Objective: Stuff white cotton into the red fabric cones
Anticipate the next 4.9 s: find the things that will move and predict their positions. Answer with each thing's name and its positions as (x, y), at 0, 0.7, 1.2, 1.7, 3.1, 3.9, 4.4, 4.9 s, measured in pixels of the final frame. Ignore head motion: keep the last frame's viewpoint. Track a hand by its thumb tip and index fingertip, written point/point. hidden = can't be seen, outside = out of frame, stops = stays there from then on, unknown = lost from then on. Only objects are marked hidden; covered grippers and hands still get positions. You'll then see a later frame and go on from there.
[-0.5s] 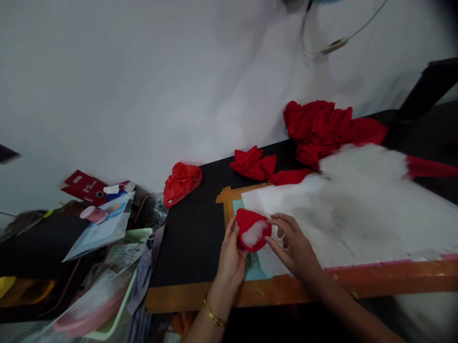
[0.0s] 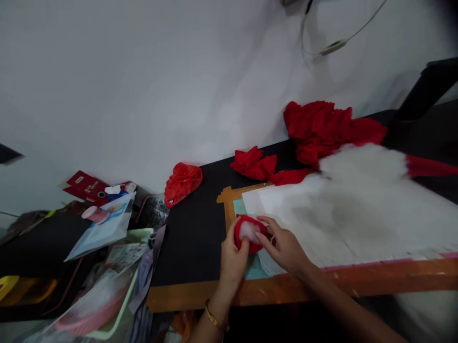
red fabric cone: (250, 232) (249, 226) (255, 233) (253, 233) (252, 231) (256, 234) (247, 228) (261, 232)
left hand: (246, 238)/(241, 218) (241, 234)/(234, 215) (251, 242)/(246, 218) (241, 233)/(244, 224) (250, 247)/(238, 225) (253, 251)/(244, 226) (251, 233)/(252, 226) (261, 245)/(253, 220)
right hand: (259, 234)/(257, 220) (265, 227)/(263, 226) (262, 228)/(259, 224) (267, 230)/(263, 226) (265, 241)/(263, 223) (269, 252)/(260, 244) (264, 256)/(249, 250) (273, 222)/(271, 213)

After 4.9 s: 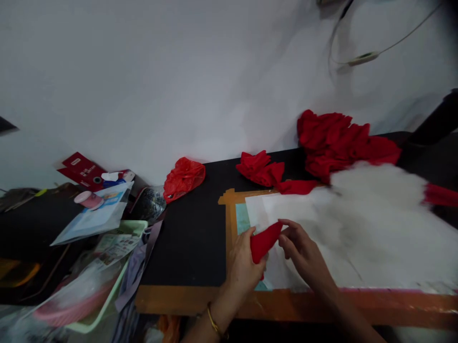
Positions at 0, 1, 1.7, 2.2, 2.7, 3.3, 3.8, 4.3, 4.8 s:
red fabric cone: (264, 241) (260, 239) (285, 249) outside hidden hidden hidden hidden hidden
red fabric cone: (296, 187) (296, 187) (296, 187) (296, 187) (296, 187) (274, 198) (272, 244) (270, 247) (268, 239)
right hand: (280, 233)/(277, 223) (282, 256)/(270, 251) (294, 250)/(291, 246) outside outside/(440, 216) (288, 202)/(281, 201) (299, 250)/(287, 242) (319, 246)/(302, 232) (291, 255)/(288, 260)

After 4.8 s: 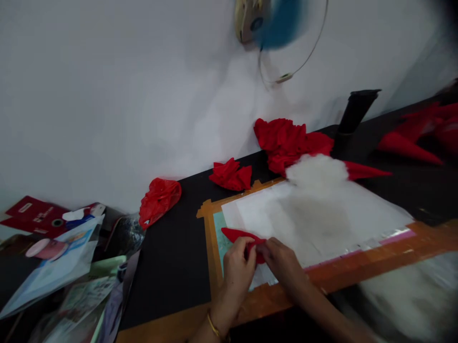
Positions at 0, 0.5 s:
left hand: (251, 246)/(256, 242) (269, 261)/(275, 256)

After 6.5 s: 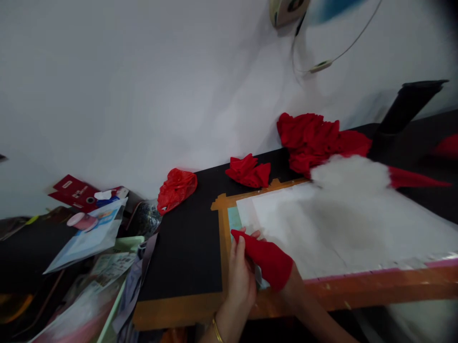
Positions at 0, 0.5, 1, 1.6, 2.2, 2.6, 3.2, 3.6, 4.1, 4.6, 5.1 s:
red fabric cone: (265, 257) (258, 250) (247, 245) (231, 238) stops
tuft of white cotton: hidden hidden (315, 226) (286, 233) (279, 229) (272, 243) (271, 248) (272, 246) (279, 245) (278, 246) (276, 252)

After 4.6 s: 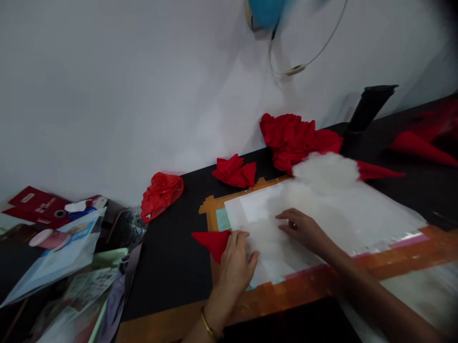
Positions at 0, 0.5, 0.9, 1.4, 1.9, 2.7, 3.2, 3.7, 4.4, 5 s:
left hand: (252, 252)/(251, 237) (252, 249)/(259, 240) (244, 245)/(248, 250) (255, 231)/(256, 217) (249, 221)/(252, 220) (256, 232)/(256, 223) (249, 236)/(254, 233) (251, 236)/(256, 238) (252, 256)/(255, 249) (247, 254)/(248, 248)
right hand: (281, 224)/(278, 222) (269, 244)/(258, 240) (279, 239)/(272, 239) (287, 235)/(279, 219) (287, 236)/(280, 227) (280, 239)/(273, 218) (280, 232)/(278, 234) (282, 236)/(273, 230) (278, 242)/(270, 231) (281, 249)/(271, 235)

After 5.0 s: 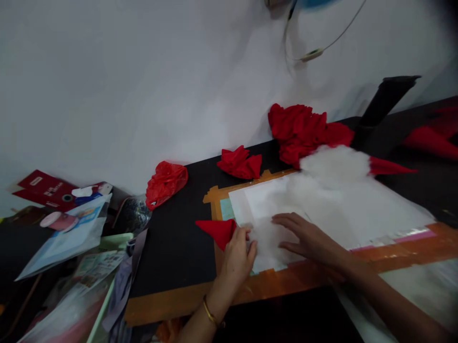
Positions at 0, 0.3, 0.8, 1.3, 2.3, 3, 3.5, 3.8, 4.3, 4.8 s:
red fabric cone: (218, 232) (218, 232) (218, 232) (218, 229) (231, 224) (227, 231) (225, 230) (226, 232) (236, 232) (232, 237)
tuft of white cotton: (268, 237) (268, 239) (263, 242) (262, 237) (252, 239) (245, 239) (246, 244) (247, 250) hidden hidden
left hand: (250, 242)/(252, 236) (258, 247)/(255, 232) (261, 252)/(264, 234) (225, 234)/(225, 222) (243, 239)/(248, 230) (238, 225)/(230, 219) (228, 224)/(230, 219) (235, 229)/(228, 220) (256, 243)/(251, 232) (242, 233)/(226, 219)
right hand: (284, 238)/(275, 225) (284, 252)/(268, 233) (272, 244)/(262, 240) (257, 230)/(252, 233) (245, 230)/(238, 227) (236, 236)/(228, 224) (251, 246)/(241, 238) (249, 252)/(238, 239) (251, 245)/(246, 257) (240, 250)/(227, 237)

